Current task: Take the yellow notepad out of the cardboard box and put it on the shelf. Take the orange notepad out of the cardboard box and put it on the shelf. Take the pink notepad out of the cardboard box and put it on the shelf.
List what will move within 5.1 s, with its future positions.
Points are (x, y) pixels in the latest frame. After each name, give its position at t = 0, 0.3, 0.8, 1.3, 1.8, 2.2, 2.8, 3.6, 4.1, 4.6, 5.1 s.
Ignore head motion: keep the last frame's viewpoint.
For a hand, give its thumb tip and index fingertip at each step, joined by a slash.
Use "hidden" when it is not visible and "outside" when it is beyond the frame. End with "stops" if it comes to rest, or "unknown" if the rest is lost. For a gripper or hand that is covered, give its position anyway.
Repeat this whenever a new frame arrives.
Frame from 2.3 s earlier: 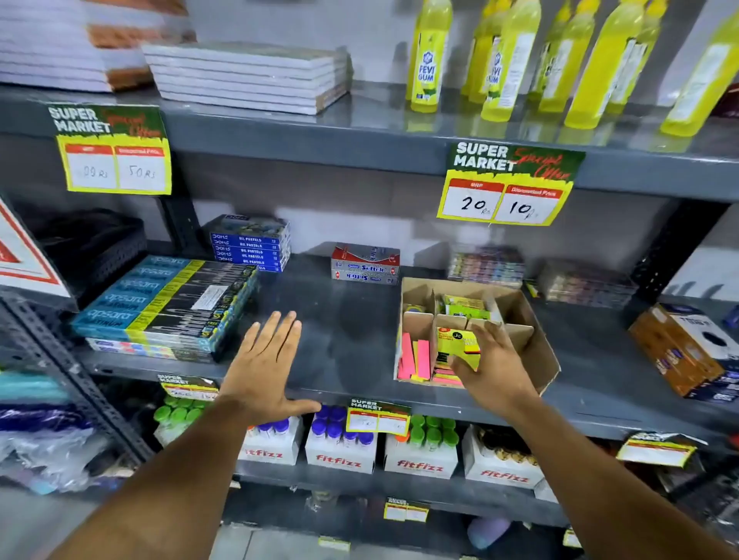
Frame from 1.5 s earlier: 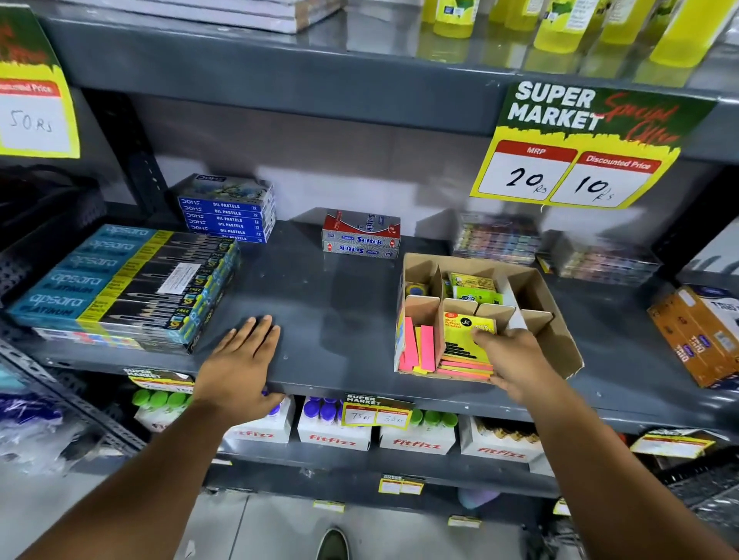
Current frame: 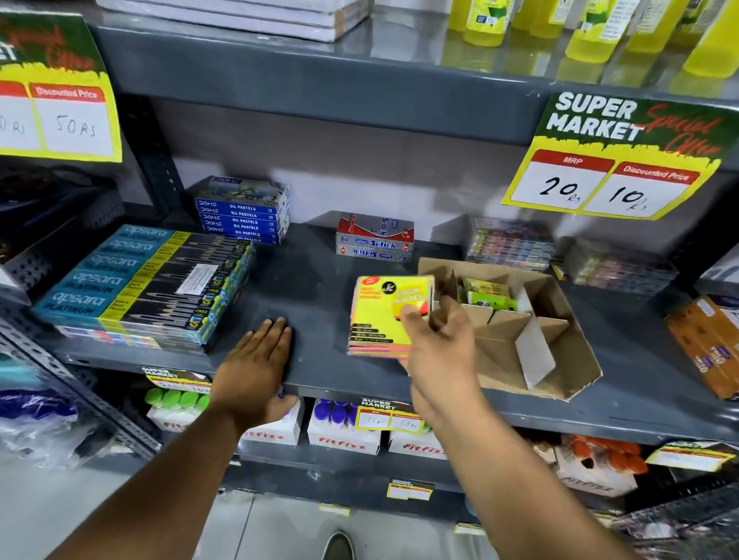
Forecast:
yellow notepad: (391, 309) (358, 339) (362, 339) (358, 341) (354, 341) (313, 292) (308, 301) stops
orange notepad: hidden hidden hidden hidden hidden (366, 349) (366, 349) (361, 310) (359, 297) (331, 293) (331, 293)
pink notepad: hidden hidden hidden hidden hidden hidden hidden (359, 353) (359, 353) (353, 352) (308, 337)
left hand: (291, 406)/(283, 339) (293, 395)/(284, 328) (294, 396)/(285, 330) (293, 396)/(284, 329) (294, 397)/(285, 332) (292, 394)/(286, 331) (297, 390)/(287, 327) (283, 390)/(283, 324) (285, 388)/(279, 323) (285, 389)/(279, 322) (283, 382)/(269, 312)
right hand: (402, 310)/(411, 300) (367, 335)/(368, 336) (367, 337)/(390, 319) (359, 370)/(357, 310) (359, 366)/(351, 304) (313, 317)/(311, 254) (318, 314)/(319, 257) (372, 334)/(358, 267) (381, 323)/(365, 283) (351, 378)/(337, 307) (307, 362)/(296, 294)

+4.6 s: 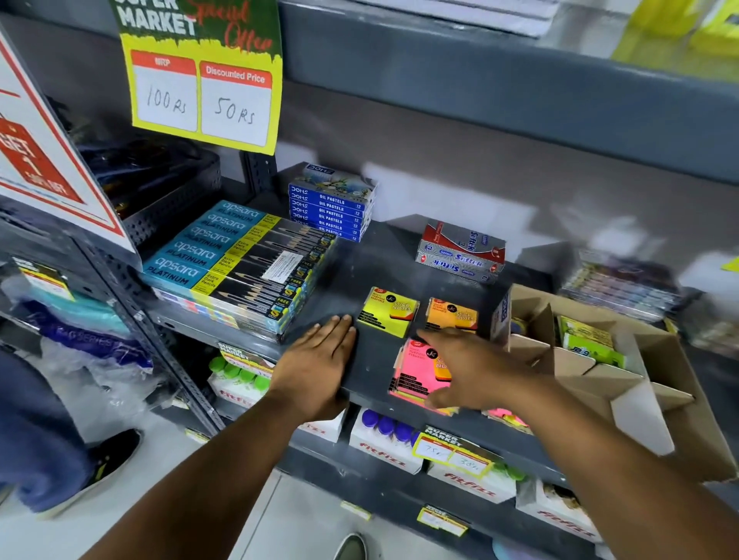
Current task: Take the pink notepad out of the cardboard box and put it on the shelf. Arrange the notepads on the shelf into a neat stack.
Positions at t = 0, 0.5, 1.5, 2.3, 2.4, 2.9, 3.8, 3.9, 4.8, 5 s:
pink notepad: (424, 373) (382, 348) (365, 359) stops
yellow notepad: hidden (430, 397) (420, 373) (385, 299) (378, 302) stops
orange notepad: hidden hidden hidden (429, 378) (429, 378) (429, 378) (448, 318) (445, 320) (432, 316) (432, 316)
pink notepad: hidden hidden hidden hidden hidden hidden (425, 379) (425, 379) (421, 366) (388, 345)
left hand: (346, 393)/(350, 324) (345, 387)/(343, 312) (336, 383)/(338, 311) (335, 382)/(341, 312) (334, 383)/(340, 314) stops
right hand: (420, 402)/(415, 322) (379, 376)/(377, 301) (420, 406)/(418, 325) (391, 326)/(397, 265) (387, 326)/(394, 264) (401, 339)/(400, 281) (452, 347)/(447, 287) (449, 350)/(442, 286) (409, 386)/(417, 300) (377, 369)/(390, 286)

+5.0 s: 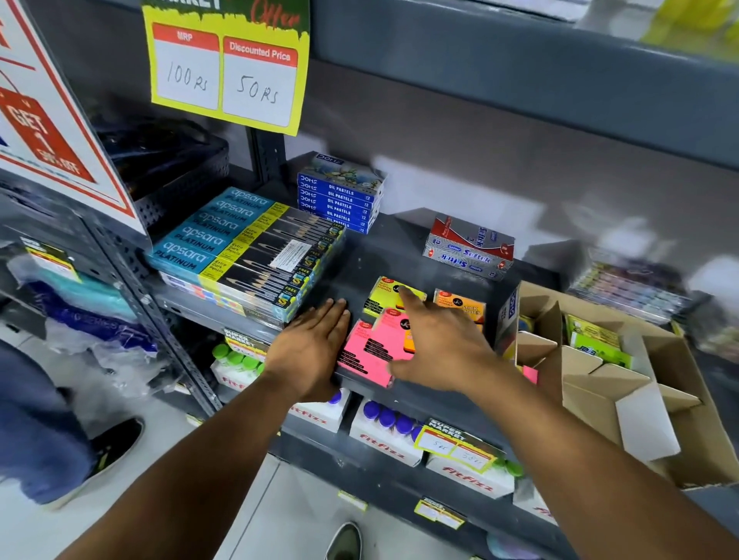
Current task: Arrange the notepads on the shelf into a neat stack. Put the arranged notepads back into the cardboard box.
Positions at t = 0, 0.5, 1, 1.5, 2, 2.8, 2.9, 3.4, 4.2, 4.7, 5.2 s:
yellow notepad: (391, 297) (391, 297) (391, 297) (379, 309) (396, 288) (444, 316) (441, 315) hidden hidden hidden hidden
orange notepad: (460, 308) (460, 308) (460, 308) (460, 308) (460, 308) (445, 321) (442, 319) (450, 352) hidden hidden hidden
pink notepad: (394, 337) (366, 348) (391, 302) (393, 298) (409, 276) (453, 304) (451, 304) (433, 312) (571, 373) (582, 397) (568, 401)
left hand: (343, 378)/(347, 304) (340, 378)/(345, 305) (335, 376)/(347, 306) (336, 378)/(347, 309) (335, 380)/(345, 309) (338, 377)/(347, 305) (337, 377)/(346, 306) (379, 382)/(356, 309) (453, 336)/(439, 357) (415, 389)/(400, 338) (421, 401)/(399, 340)
right hand: (383, 361)/(399, 278) (354, 374)/(375, 292) (387, 329)/(402, 250) (384, 326)/(400, 249) (409, 304)/(422, 230) (453, 345)/(447, 275) (452, 341)/(447, 286) (435, 355)/(428, 271) (573, 434)/(577, 326) (584, 452)/(579, 365) (569, 452)/(562, 366)

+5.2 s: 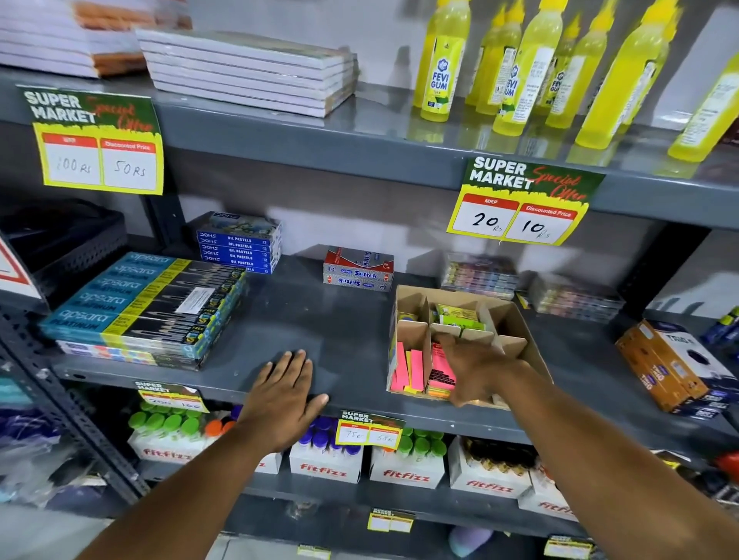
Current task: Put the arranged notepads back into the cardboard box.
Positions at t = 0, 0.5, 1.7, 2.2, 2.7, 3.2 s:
right hand: (452, 406)/(437, 342) (427, 361)/(454, 321) (446, 367)/(470, 342) (441, 404)/(463, 320) (446, 388)/(448, 300) (441, 388)/(441, 306)

